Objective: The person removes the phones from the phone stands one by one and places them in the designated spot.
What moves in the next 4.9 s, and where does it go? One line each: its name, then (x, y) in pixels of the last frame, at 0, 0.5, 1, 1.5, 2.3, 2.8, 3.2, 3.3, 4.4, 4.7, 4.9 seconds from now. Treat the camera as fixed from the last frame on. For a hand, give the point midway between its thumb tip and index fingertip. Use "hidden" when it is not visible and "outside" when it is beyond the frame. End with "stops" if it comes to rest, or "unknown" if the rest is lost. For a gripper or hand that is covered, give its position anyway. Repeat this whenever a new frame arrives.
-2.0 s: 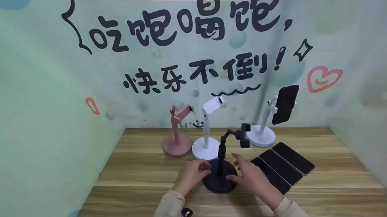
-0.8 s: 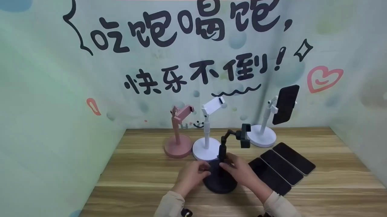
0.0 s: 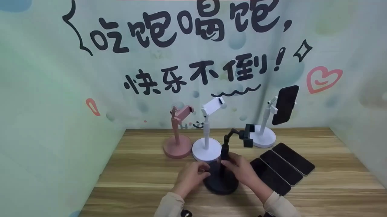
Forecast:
black phone stand: (224, 157) (231, 153) (237, 146) (239, 134) (238, 129) stops
right hand: (219, 155) (226, 151) (232, 144) (236, 133) (235, 127) stops

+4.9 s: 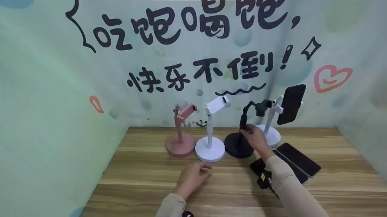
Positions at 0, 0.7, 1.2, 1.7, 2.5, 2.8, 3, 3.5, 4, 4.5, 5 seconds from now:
white phone stand: (270, 118) (270, 118) (270, 118) (270, 118) (270, 117) (270, 117) (270, 116) (273, 117) (274, 118) (269, 123) (258, 130)
black smartphone: (291, 104) (291, 104) (291, 104) (291, 104) (292, 104) (292, 105) (292, 105) (298, 106) (305, 105) (301, 110) (295, 117)
right hand: (241, 124) (245, 124) (254, 125) (266, 122) (267, 116) (267, 118) (268, 117) (270, 115) (272, 116) (267, 123) (257, 131)

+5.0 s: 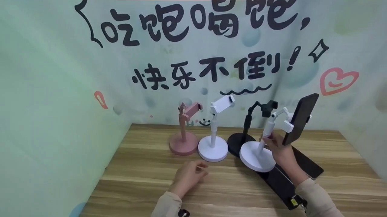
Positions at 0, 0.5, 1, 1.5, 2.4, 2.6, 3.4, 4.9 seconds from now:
white phone stand: (268, 131) (257, 138) (241, 143) (223, 147) (200, 151) (197, 151) (197, 151) (199, 148)
black smartphone: (301, 119) (292, 125) (274, 129) (251, 131) (222, 136) (218, 137) stops
left hand: (207, 165) (206, 165) (203, 163) (197, 158) (189, 154) (188, 153) (200, 154) (210, 146)
right hand: (262, 131) (252, 138) (236, 144) (219, 148) (196, 152) (193, 153) (198, 152) (213, 144)

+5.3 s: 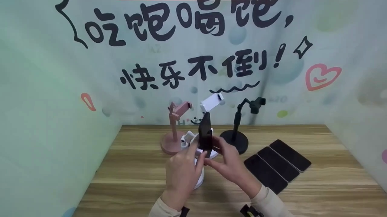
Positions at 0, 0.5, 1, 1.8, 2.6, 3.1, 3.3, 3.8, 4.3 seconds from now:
black smartphone: (206, 135) (214, 148) (227, 157) (243, 174) (245, 178) (250, 181) stops
left hand: (201, 142) (201, 143) (199, 143) (199, 143) (196, 143) (195, 143) (194, 143) (190, 144) (188, 147)
right hand: (203, 142) (212, 153) (229, 163) (249, 181) (251, 184) (247, 179) (241, 172) (226, 165) (205, 156)

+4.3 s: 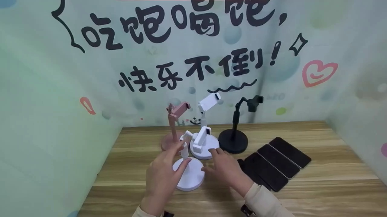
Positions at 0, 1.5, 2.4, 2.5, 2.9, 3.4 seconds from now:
white phone stand: (184, 149) (193, 148) (239, 132) (243, 129) (253, 121) (260, 112)
right hand: (205, 155) (191, 153) (235, 136) (239, 134) (249, 127) (258, 116)

